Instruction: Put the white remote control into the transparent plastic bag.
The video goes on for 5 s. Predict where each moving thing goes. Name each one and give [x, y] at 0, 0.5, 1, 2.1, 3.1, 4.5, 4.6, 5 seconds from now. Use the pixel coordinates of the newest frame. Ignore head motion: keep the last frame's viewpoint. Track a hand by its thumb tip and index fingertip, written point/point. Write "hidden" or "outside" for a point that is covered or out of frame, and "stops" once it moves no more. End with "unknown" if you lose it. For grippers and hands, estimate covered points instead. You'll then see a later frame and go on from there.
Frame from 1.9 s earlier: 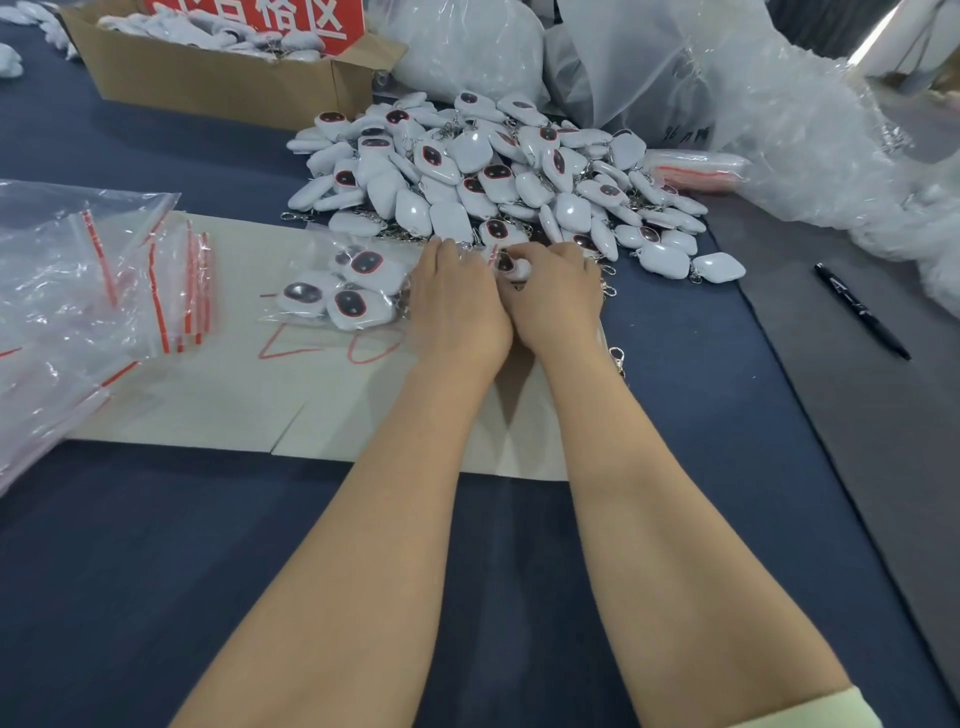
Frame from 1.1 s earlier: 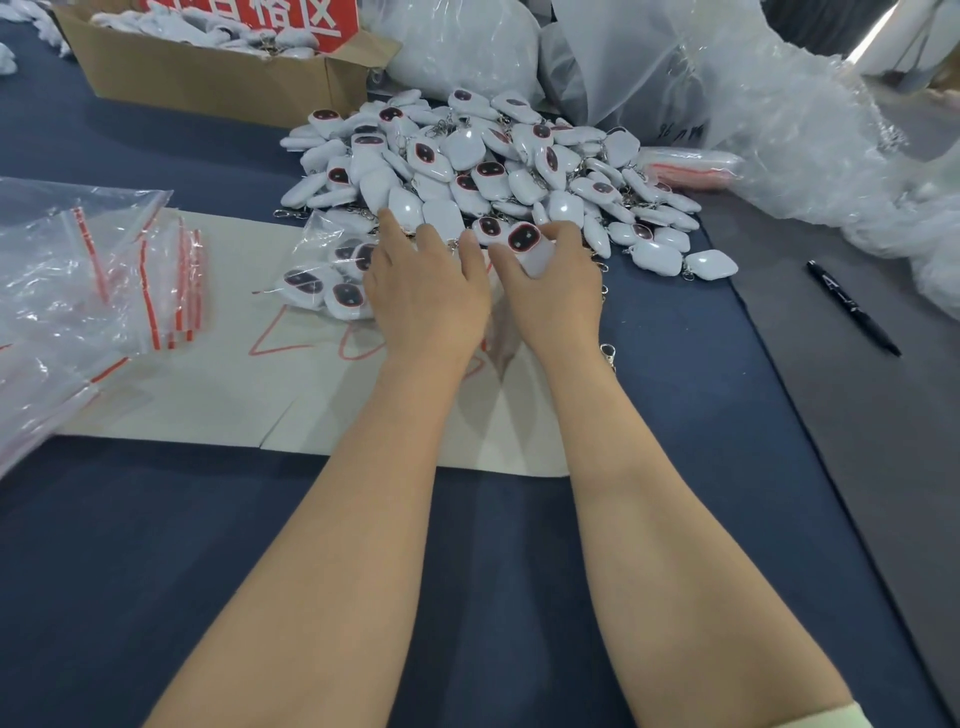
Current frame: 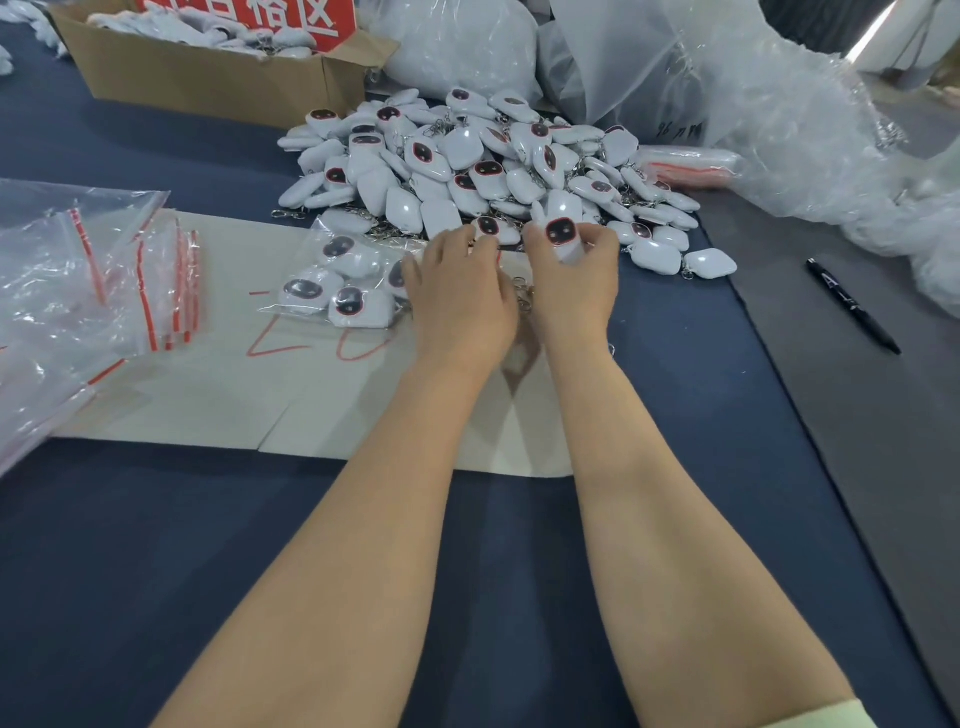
left hand: [488, 260]/[486, 234] [482, 258]/[445, 243] [505, 260]/[492, 241] [532, 258]/[545, 256] [503, 282]/[466, 258] [479, 218]/[478, 218] [480, 219]/[479, 218] [499, 253]/[486, 240]
right hand: [528, 223]/[562, 227] [532, 220]/[564, 229] [533, 224]/[569, 229] [568, 228]/[569, 235] [556, 225]/[538, 237] [485, 261]/[476, 263] [483, 276]/[468, 279] [521, 269]/[522, 249]

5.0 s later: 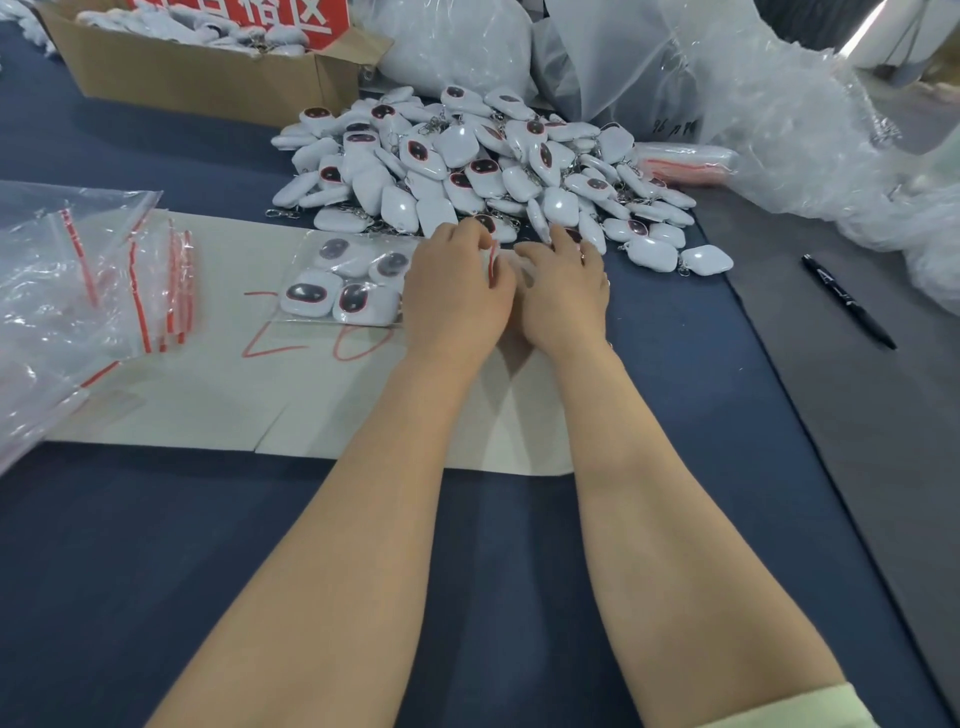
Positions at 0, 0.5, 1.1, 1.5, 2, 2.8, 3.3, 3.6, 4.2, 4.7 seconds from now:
white remote control keychain: hidden hidden [531, 237] [561, 228] [562, 245] [570, 248] [575, 245] [574, 245] [566, 244] [545, 241]
left hand: [496, 251]/[483, 238] [502, 247]/[490, 255] [499, 254]/[487, 255] [535, 263]/[533, 258] [538, 289]/[539, 277] [537, 259]/[547, 261] [556, 270]/[563, 264] [560, 276]/[568, 270] [499, 254]/[486, 242] [505, 281]/[476, 243]
right hand: [518, 267]/[519, 247] [530, 276]/[543, 240] [535, 239]/[551, 247] [554, 234]/[553, 235] [555, 231]/[554, 234] [562, 228]/[559, 227] [564, 234]/[553, 234] [561, 235]/[552, 232] [549, 230]/[550, 227] [546, 226]/[533, 223]

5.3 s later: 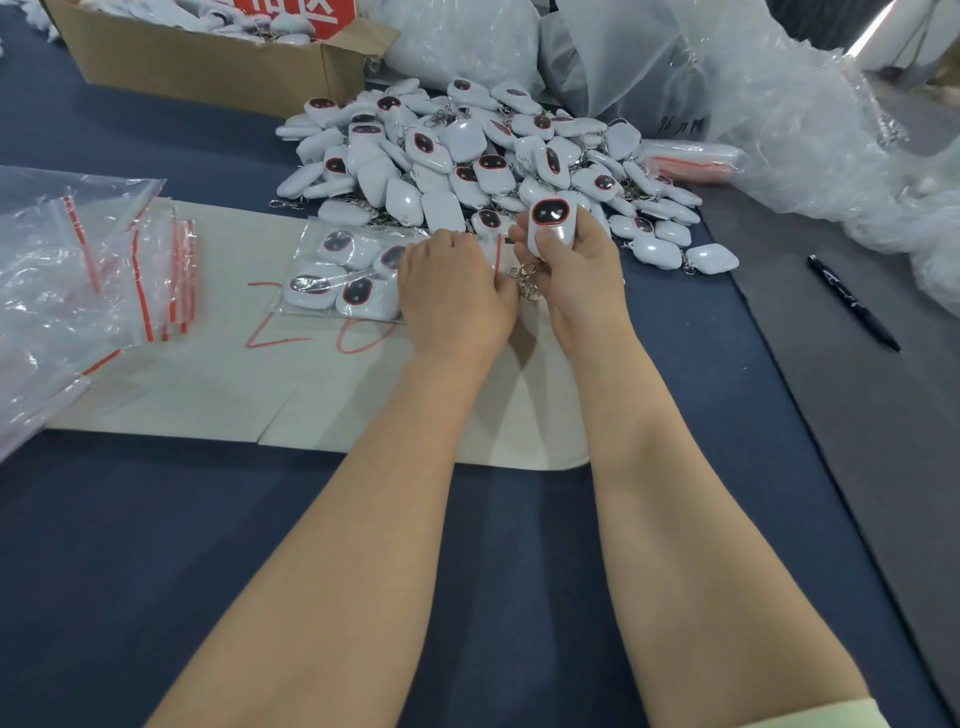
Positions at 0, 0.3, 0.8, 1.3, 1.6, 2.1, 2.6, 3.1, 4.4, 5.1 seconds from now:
white remote control keychain: [552, 224] [513, 227] hidden hidden hidden hidden hidden hidden hidden hidden
left hand: [493, 263]/[472, 254] [475, 232]/[465, 259] [492, 213]/[480, 237] [495, 226]/[484, 244] [508, 246]/[491, 262] stops
right hand: [539, 228]/[532, 212] [508, 220]/[528, 230] [484, 259]/[472, 266] [550, 234]/[522, 220] [545, 261]/[571, 246] [545, 257]/[592, 252] [533, 251]/[580, 245] [540, 243]/[570, 239] [555, 209]/[554, 215] [535, 220]/[532, 219]

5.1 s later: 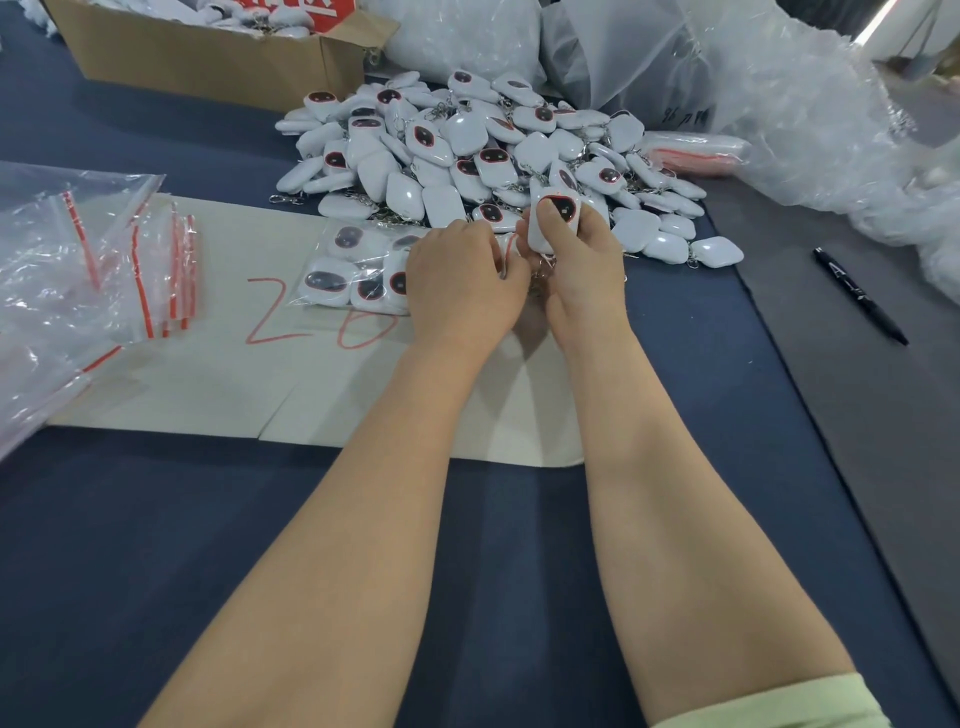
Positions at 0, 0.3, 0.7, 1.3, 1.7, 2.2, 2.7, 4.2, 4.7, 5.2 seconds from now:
white remote control keychain: [552, 219] [543, 228] [544, 225] [524, 201] hidden hidden hidden hidden hidden hidden
left hand: [514, 238]/[492, 256] [516, 238]/[494, 258] [514, 242]/[495, 259] [489, 212]/[486, 232] [496, 201]/[494, 213] [512, 239]/[499, 253] [513, 243]/[497, 255] [580, 242]/[577, 252] [532, 268]/[507, 234] [527, 262]/[503, 234]
right hand: [537, 213]/[534, 213] [545, 221]/[531, 216] [531, 244]/[521, 218] [504, 195]/[546, 197] [497, 243]/[476, 244] [571, 252]/[591, 231] [591, 233]/[610, 242] unknown

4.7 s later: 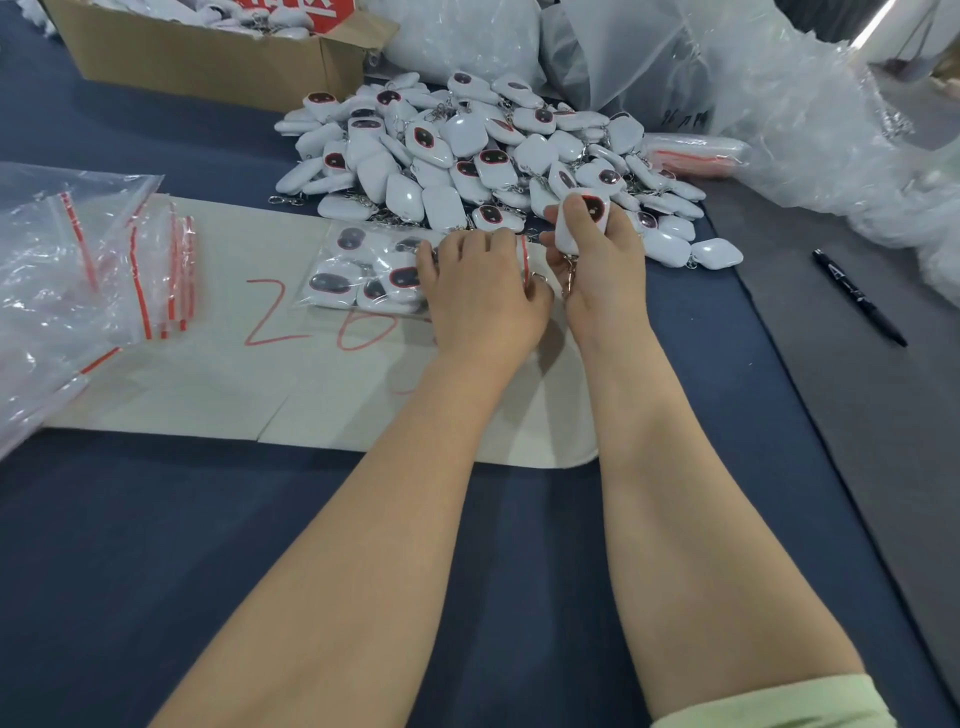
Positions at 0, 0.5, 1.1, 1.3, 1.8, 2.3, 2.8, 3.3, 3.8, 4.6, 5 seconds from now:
transparent zip bag with red seal: [402, 270] [401, 271] [389, 266] stops
white remote control keychain: [581, 219] [567, 222] [553, 189] hidden hidden hidden hidden hidden hidden hidden hidden
left hand: [532, 270]/[507, 235] [527, 264]/[503, 235] [496, 228]/[482, 253] [485, 208]/[482, 226] [505, 201]/[499, 218] [504, 220]/[493, 243] stops
right hand: [568, 203]/[564, 207] [572, 210]/[554, 207] [540, 185]/[550, 185] [507, 218]/[525, 239] [488, 244]/[481, 254] [539, 235]/[570, 242] [538, 233]/[588, 235] [551, 220]/[598, 226] [548, 244]/[546, 220] [557, 228]/[561, 220] [546, 222]/[550, 217]

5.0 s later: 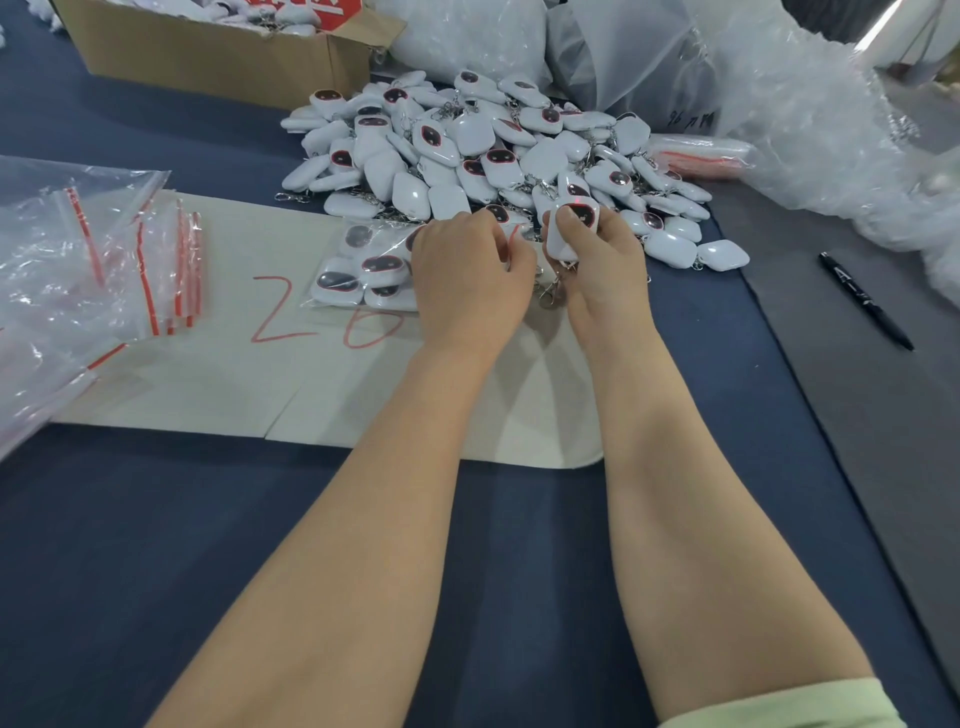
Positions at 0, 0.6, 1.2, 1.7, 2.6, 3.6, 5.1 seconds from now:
transparent zip bag with red seal: [396, 264] [398, 263] [395, 263] [400, 260] [406, 247] [547, 268] [514, 302]
white remote control keychain: [571, 228] [576, 226] [565, 205] hidden hidden hidden hidden
left hand: [513, 220]/[500, 245] [515, 222]/[501, 246] [512, 215]/[503, 244] [513, 189]/[511, 209] [499, 146]/[511, 157] [590, 269]/[575, 265] [468, 201]/[480, 219]
right hand: [554, 221]/[557, 217] [580, 219]/[572, 208] [557, 200]/[561, 203] [501, 226]/[485, 224] [514, 131]/[481, 185] [590, 177]/[584, 184] [542, 200]/[540, 232]

